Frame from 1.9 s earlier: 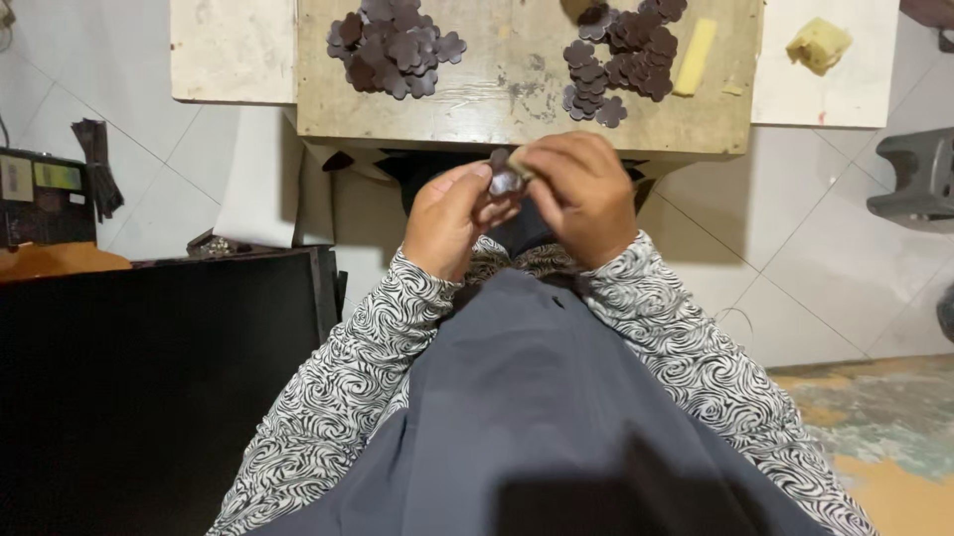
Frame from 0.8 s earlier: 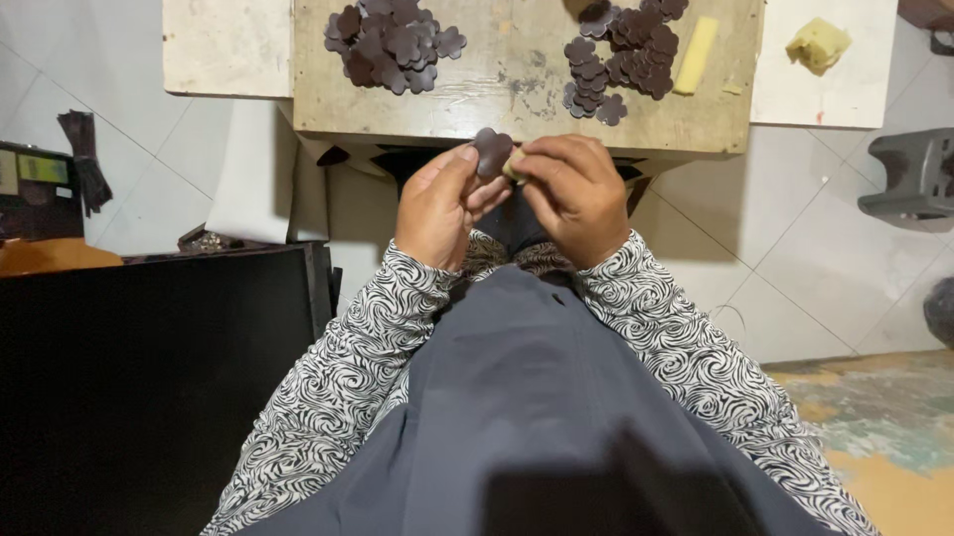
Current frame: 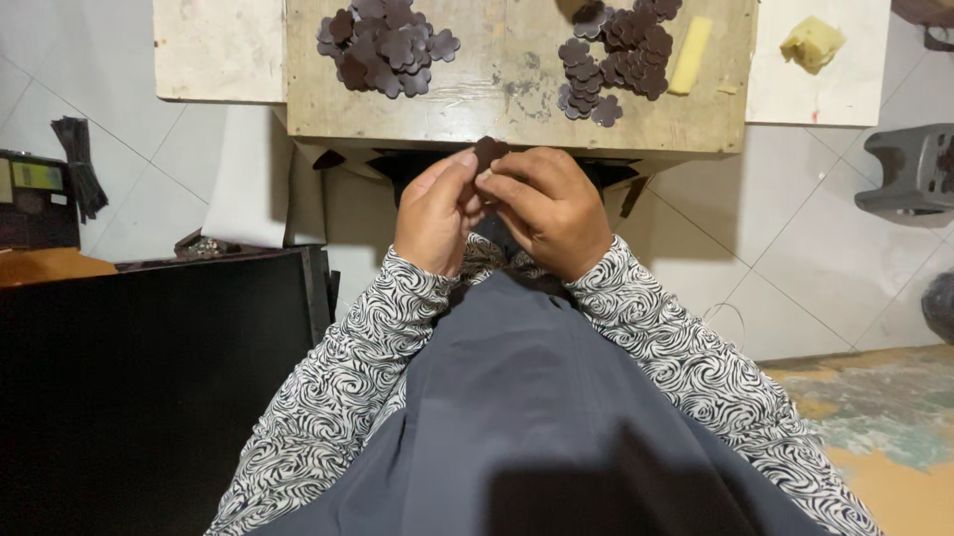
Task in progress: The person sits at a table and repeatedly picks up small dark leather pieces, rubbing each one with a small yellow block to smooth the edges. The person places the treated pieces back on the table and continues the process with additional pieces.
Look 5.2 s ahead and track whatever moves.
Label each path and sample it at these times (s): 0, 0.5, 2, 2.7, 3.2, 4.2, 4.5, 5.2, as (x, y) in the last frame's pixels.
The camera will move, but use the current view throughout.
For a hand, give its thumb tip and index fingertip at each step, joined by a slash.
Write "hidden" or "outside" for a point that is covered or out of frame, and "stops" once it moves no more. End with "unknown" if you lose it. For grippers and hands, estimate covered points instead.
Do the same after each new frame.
small yellow sponge block: (515, 169) (524, 167) (510, 179) (508, 179) (513, 173) (515, 152) (493, 171) (523, 168)
dark leather flower piece: (489, 153) (495, 159) (484, 160) (483, 159) (481, 157) (498, 171) (480, 158) (464, 154)
left hand: (465, 158)/(492, 155) (471, 156)/(495, 155) (468, 156)/(486, 148) (475, 159)/(490, 151) (472, 158)/(489, 144) (480, 180)/(502, 151) (474, 175)/(498, 144) (485, 184)/(505, 152)
right hand: (496, 199)/(489, 179) (536, 178)/(526, 151) (525, 185)/(514, 165) (523, 187)/(513, 164) (528, 180)/(519, 157) (521, 160)/(512, 136) (510, 175)/(507, 159) (509, 180)/(502, 159)

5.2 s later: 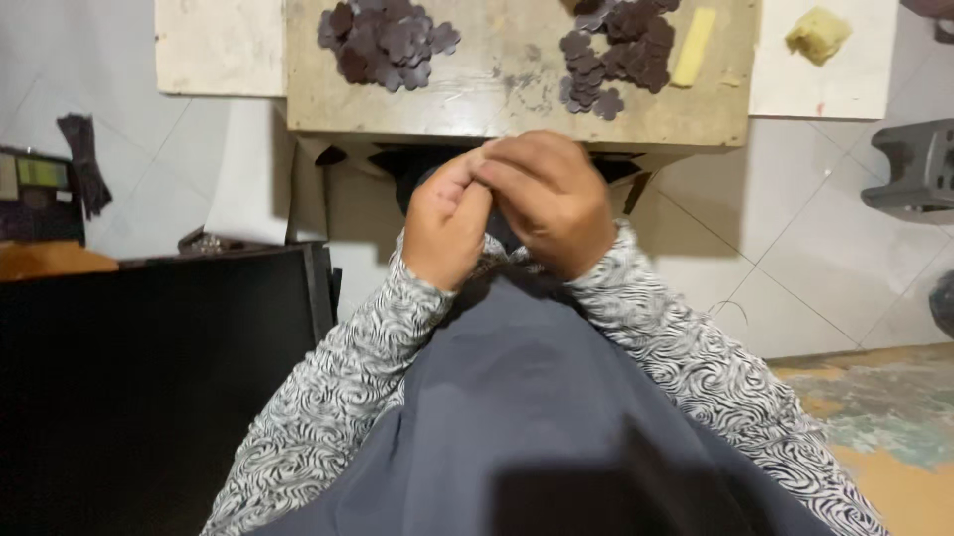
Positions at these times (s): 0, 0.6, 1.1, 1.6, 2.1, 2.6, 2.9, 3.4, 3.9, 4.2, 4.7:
small yellow sponge block: (524, 161) (544, 160) (531, 204) (541, 200) (538, 197) (587, 134) (525, 60) (507, 71) (497, 90) (527, 74) (534, 95)
dark leather flower piece: (575, 45) (575, 45) (575, 45) (577, 46) (567, 69) (545, 61) (522, 97) (500, 100) (475, 102) (459, 104) (501, 116)
left hand: (485, 177)/(506, 145) (442, 135)/(448, 121) (505, 71)/(494, 34) (577, 48)/(559, 33) (560, 46)/(550, 38) (533, 48)/(530, 42) (525, 93)/(532, 70) (505, 101)/(501, 34) (507, 110)/(486, 29) (478, 111)/(443, 28) (489, 129)/(465, 48)
right hand: (509, 173)/(501, 152) (558, 172)/(552, 152) (535, 203)/(530, 186) (529, 193)/(524, 177) (528, 181)/(524, 162) (590, 132)/(597, 106) (555, 90)/(552, 40) (539, 93)/(524, 67) (530, 103)/(516, 84) (534, 102)/(527, 66) (539, 120)/(538, 90)

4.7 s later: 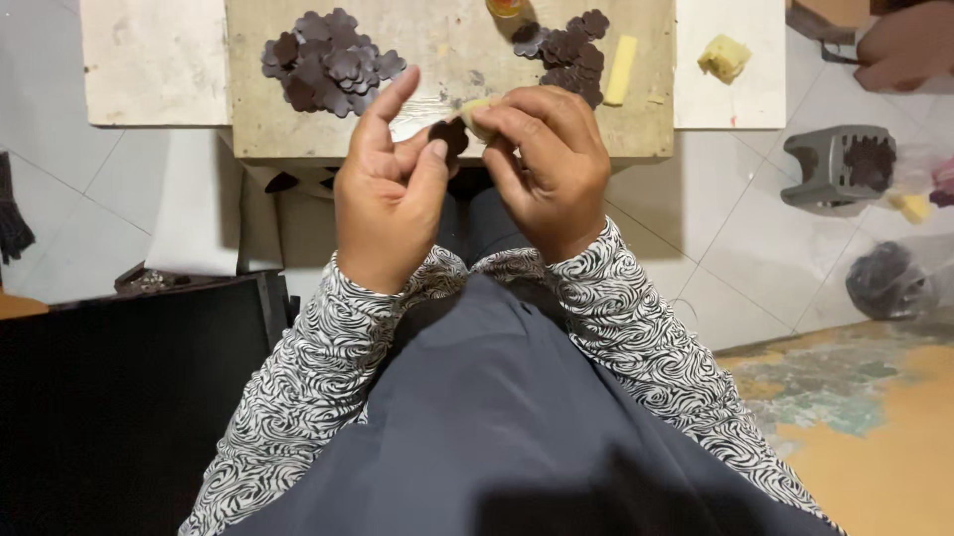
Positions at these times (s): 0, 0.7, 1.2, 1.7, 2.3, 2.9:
small yellow sponge block: (479, 118) (449, 135) (428, 144) (569, 93) (377, 138) (405, 148)
dark leather flower piece: (449, 138) (425, 135) (408, 133) (405, 109) (356, 124) (396, 129)
left hand: (439, 150)/(410, 76) (445, 158)/(423, 85) (398, 142)/(366, 76) (396, 114)/(393, 87) (354, 140)/(353, 108) (384, 142)/(383, 123)
right hand: (486, 140)/(482, 112) (461, 151)/(455, 123) (450, 160)/(441, 125) (562, 104)/(580, 89) (401, 214)/(384, 178) (466, 228)/(468, 188)

